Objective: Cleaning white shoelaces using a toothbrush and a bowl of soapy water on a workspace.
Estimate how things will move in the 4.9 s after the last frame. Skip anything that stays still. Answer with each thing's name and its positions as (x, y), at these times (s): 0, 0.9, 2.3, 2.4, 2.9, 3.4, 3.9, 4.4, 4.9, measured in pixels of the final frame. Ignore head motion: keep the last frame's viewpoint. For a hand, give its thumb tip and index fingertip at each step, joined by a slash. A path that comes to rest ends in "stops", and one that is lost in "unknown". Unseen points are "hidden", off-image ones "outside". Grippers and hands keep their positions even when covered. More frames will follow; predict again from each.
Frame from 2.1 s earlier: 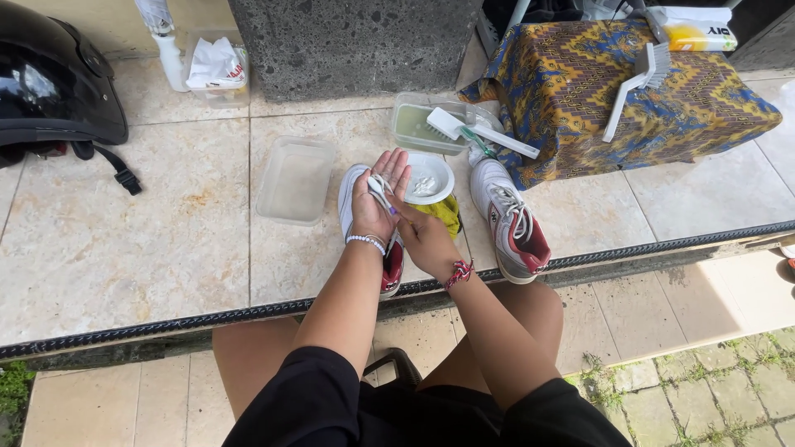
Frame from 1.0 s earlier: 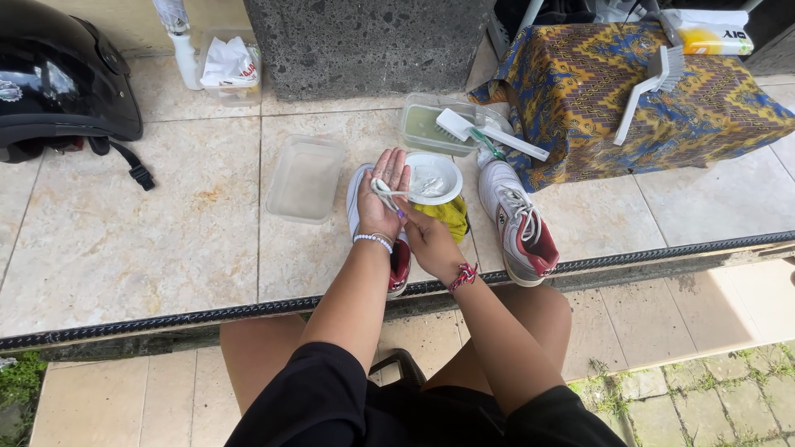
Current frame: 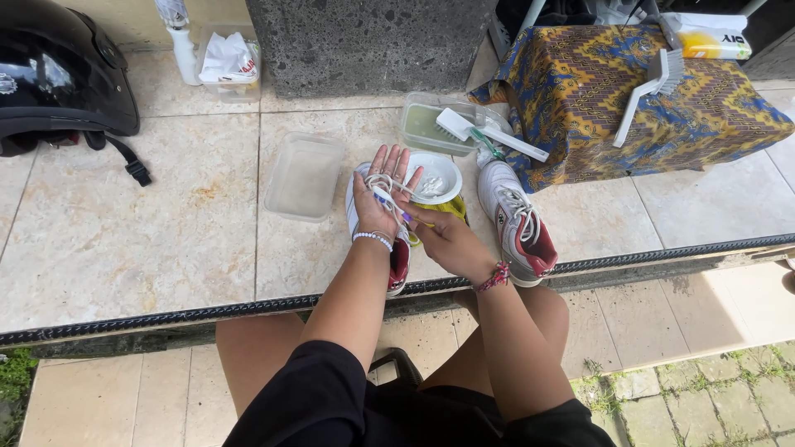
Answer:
purple and white toothbrush: (401, 212) (408, 197) (410, 185) (411, 187) (430, 139) (392, 194) (396, 204) (403, 205) (413, 190)
white shoelace: (384, 190) (385, 189) (394, 193) (395, 194) (412, 180) (387, 180) (388, 185) (390, 190) (396, 187)
left hand: (357, 170)/(386, 147) (375, 165)/(380, 151) (390, 163)/(383, 171) (391, 165)/(381, 169) (411, 164)/(418, 174) (369, 159)/(384, 156) (369, 161)/(385, 146) (371, 162)/(388, 147) (380, 159)/(397, 147)
right hand: (417, 223)/(395, 199) (404, 227)/(412, 193) (405, 215)/(404, 202) (413, 215)/(412, 200) (418, 171)/(417, 155) (408, 216)/(397, 195) (405, 216)/(397, 201) (417, 221)/(408, 200) (425, 205)/(416, 185)

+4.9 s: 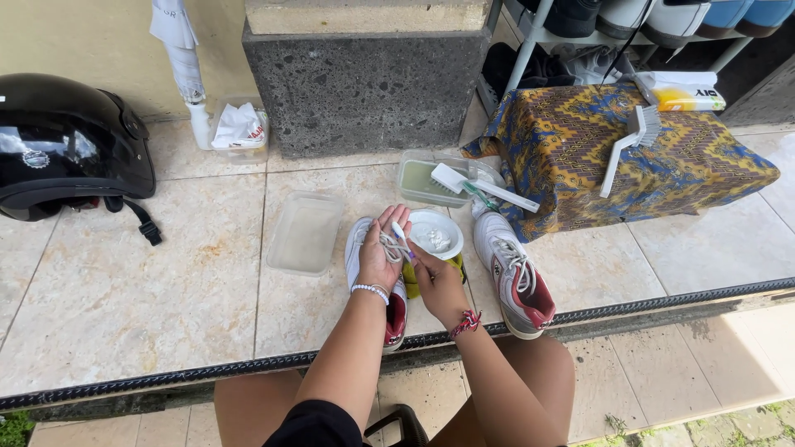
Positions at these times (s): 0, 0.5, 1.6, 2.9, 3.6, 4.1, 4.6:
purple and white toothbrush: (407, 248) (392, 264) (404, 251) (408, 240) (391, 258) (396, 261) (402, 261)
left hand: (376, 219)/(393, 207) (374, 219)/(390, 205) (371, 216)/(381, 200) (396, 215)/(401, 217) (378, 221)/(390, 205) stops
right hand: (419, 263)/(410, 243) (404, 285)/(392, 261) (397, 272)/(400, 247) (411, 261)/(414, 236) (406, 274)/(391, 260) (402, 274)/(391, 258) (411, 268)/(397, 246)

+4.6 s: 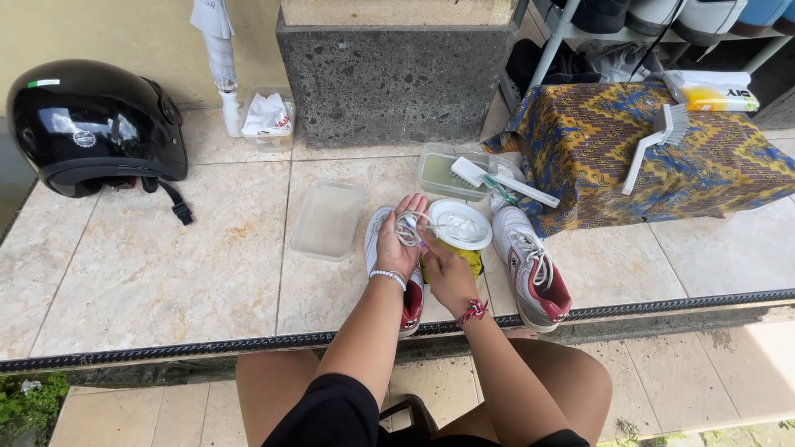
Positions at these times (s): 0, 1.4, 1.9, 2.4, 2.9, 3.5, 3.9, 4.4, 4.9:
purple and white toothbrush: (421, 245) (425, 232) (420, 244) (412, 229) (425, 201) (407, 237) (421, 227) (404, 236) (419, 234)
left hand: (393, 209)/(410, 196) (384, 209)/(399, 197) (383, 203)/(393, 212) (391, 206)/(400, 218) (391, 203)/(422, 193) (397, 206)/(407, 192) (406, 208)/(419, 197) (396, 206)/(410, 198) (407, 204)/(423, 203)
right hand: (430, 252)/(417, 229) (434, 249)/(426, 225) (432, 263)/(424, 239) (409, 257)/(408, 230) (413, 230)/(412, 219) (419, 255)/(406, 232) (432, 246)/(422, 227) (415, 256)/(407, 246) (424, 251)/(415, 231)

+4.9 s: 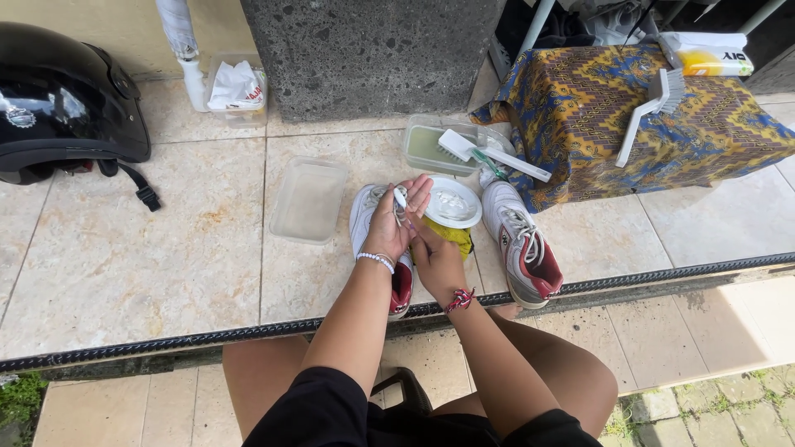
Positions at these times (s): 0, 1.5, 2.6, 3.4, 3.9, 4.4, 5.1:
left hand: (394, 184)/(411, 182) (384, 184)/(406, 172) (396, 179)/(415, 168) (382, 186)/(396, 169) (398, 194)/(391, 174) (380, 189)/(394, 187) (389, 194)/(395, 185)

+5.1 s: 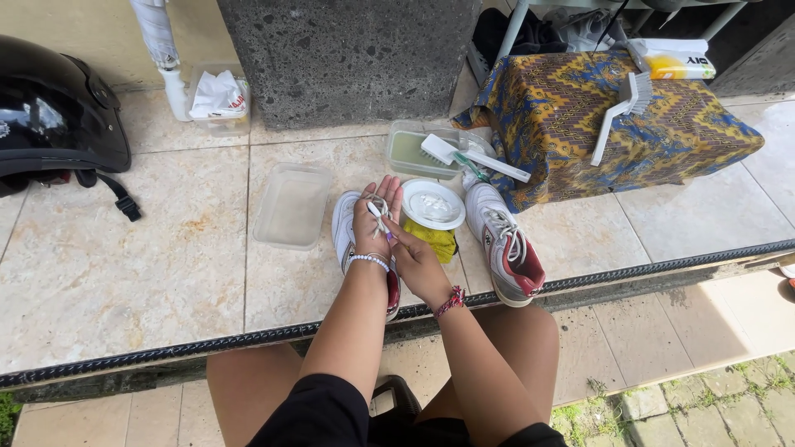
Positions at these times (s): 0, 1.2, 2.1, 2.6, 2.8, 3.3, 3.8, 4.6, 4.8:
purple and white toothbrush: (386, 230) (384, 210) (385, 216) (390, 222) (399, 221) (397, 235) (445, 220) (432, 221) (399, 234)
white shoelace: (378, 210) (378, 207) (382, 203) (383, 202) (377, 209) (384, 223) (386, 226) (390, 224) (384, 220)
left hand: (371, 197)/(376, 188) (372, 187)/(387, 181) (380, 188)/(393, 181) (371, 192)/(387, 185) (348, 187)/(373, 200) (376, 189)/(382, 178) (371, 193)/(380, 182) (375, 189)/(385, 179) (372, 187)/(387, 175)
right hand: (396, 239)/(381, 214) (392, 230)/(382, 207) (392, 230)/(384, 207) (400, 234)/(386, 205) (406, 238)/(400, 213) (406, 247)/(394, 227) (444, 235)/(442, 216) (438, 231)/(429, 215) (411, 247)/(402, 230)

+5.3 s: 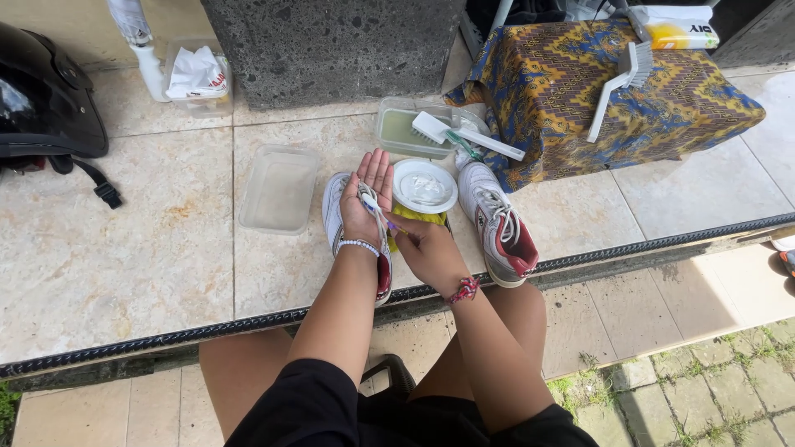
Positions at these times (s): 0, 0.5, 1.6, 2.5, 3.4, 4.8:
purple and white toothbrush: (386, 220) (378, 200) (381, 198) (398, 176) (375, 206) (391, 211)
white shoelace: (370, 202) (370, 198) (368, 193) (388, 183) (365, 189) (364, 192)
left hand: (355, 172)/(370, 154) (355, 176)/(371, 162) (358, 176)/(364, 164) (385, 166)/(398, 167) (353, 170)/(368, 155) (350, 173)/(357, 171)
right hand: (401, 234)/(389, 213) (386, 215)/(380, 198) (392, 209)/(380, 184) (396, 204)/(395, 198) (385, 218)/(374, 203) (385, 228)/(389, 210)

